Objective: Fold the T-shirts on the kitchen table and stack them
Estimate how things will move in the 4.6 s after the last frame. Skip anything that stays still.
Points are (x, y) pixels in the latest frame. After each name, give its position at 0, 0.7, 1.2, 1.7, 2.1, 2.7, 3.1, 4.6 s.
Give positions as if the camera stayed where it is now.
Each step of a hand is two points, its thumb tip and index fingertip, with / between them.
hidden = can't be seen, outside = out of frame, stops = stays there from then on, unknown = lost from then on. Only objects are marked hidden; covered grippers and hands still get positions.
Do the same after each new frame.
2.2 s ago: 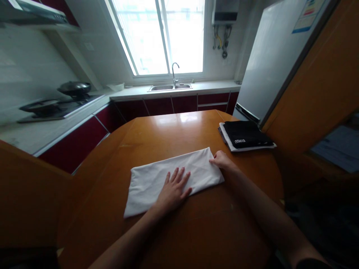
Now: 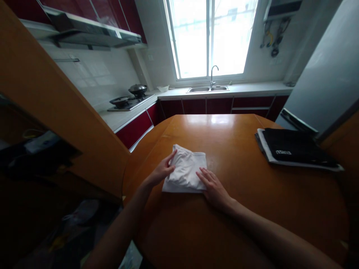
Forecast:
left hand: (178, 167)/(177, 150) (173, 171)/(172, 156) (168, 171)/(171, 162) (162, 188)/(167, 188) (175, 166)/(179, 161) (183, 167)/(181, 157) (183, 166)/(181, 156) (171, 162)/(171, 157)
right hand: (209, 191)/(197, 174) (205, 192)/(192, 181) (204, 191)/(192, 183) (205, 191)/(193, 183) (206, 192)/(193, 184) (196, 166)/(195, 156) (193, 160)/(198, 150) (197, 166)/(198, 159)

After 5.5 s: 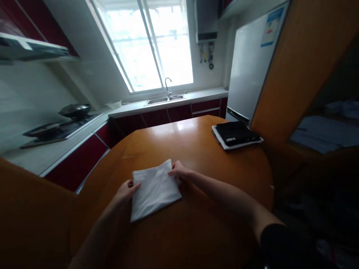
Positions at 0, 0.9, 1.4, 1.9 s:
small white T-shirt: (155, 189) (235, 134) (238, 128) (237, 130)
left hand: (145, 183)/(139, 183) (217, 134)/(212, 124) (224, 123)/(219, 117) (225, 128)/(219, 121)

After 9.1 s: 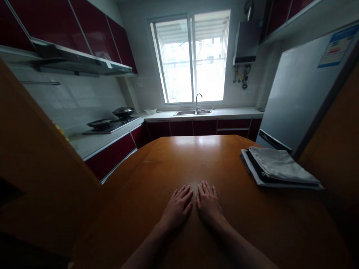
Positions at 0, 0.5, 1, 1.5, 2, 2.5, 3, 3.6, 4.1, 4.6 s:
small white T-shirt: (279, 165) (279, 165) (279, 165) (279, 165) (285, 163) (195, 202) (193, 198) (147, 113) (144, 168) (144, 168)
left hand: (190, 203)/(194, 191) (190, 203)/(193, 191) (191, 200)/(194, 189) (191, 199)/(193, 189) (191, 199)/(193, 190) (172, 183)/(172, 176) (169, 184)/(170, 188) (129, 65)/(137, 71) (138, 149)/(133, 151) (149, 172)/(149, 168)
right hand: (198, 197)/(198, 185) (198, 197)/(198, 185) (201, 191)/(200, 184) (220, 168)/(219, 162) (263, 159)/(263, 160) (195, 189)/(195, 192) (230, 167)/(227, 166) (230, 171)/(229, 169) (227, 173)/(225, 172) (228, 172)/(225, 171)

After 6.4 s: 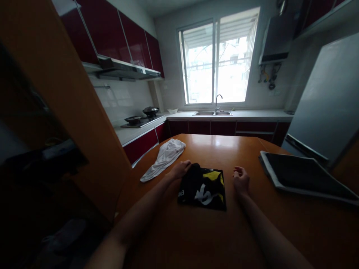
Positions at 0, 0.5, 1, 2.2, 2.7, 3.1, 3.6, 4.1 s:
black T-shirt with yellow and white print: (203, 187) (183, 114) (160, 161) stops
plain black T-shirt: (303, 176) (303, 176) (303, 176) (226, 177) (202, 162) (179, 120) (178, 144) (178, 144)
left hand: (193, 165)/(192, 168) (179, 87)/(176, 90) (166, 150)/(160, 148) (205, 174)/(207, 167) (194, 140)/(193, 142) (173, 103)/(175, 105) (178, 157)/(178, 152) (176, 155)/(176, 152)
right hand: (236, 172)/(235, 168) (235, 172)/(234, 169) (231, 173)/(229, 171) (195, 201)/(192, 200) (230, 174)/(226, 171) (228, 174)/(225, 171) (227, 176)/(223, 172) (235, 169)/(231, 164)

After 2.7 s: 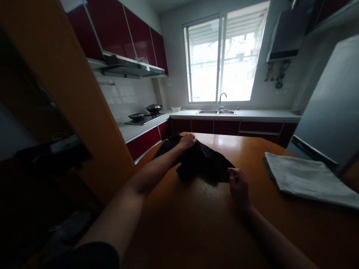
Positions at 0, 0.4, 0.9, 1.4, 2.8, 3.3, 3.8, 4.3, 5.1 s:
plain black T-shirt: (203, 162) (181, 118) (179, 143) stops
large white T-shirt: (307, 179) (307, 179) (307, 179) (307, 179) (312, 178) (235, 189) (240, 190) (241, 187) (194, 114)
left hand: (196, 139)/(195, 142) (176, 101)/(177, 103) (179, 156)/(179, 151) (177, 154)/(178, 151) (194, 162)/(194, 162) (196, 159)/(196, 154) (211, 171)/(211, 166) (211, 172)/(211, 167) (184, 79)/(186, 85)
right hand: (232, 175)/(228, 172) (230, 175)/(226, 172) (229, 177)/(225, 173) (237, 170)/(233, 165) (289, 168)/(288, 168) (193, 219)/(191, 211) (219, 187)/(216, 176) (235, 175)/(234, 177) (235, 180)/(233, 174)

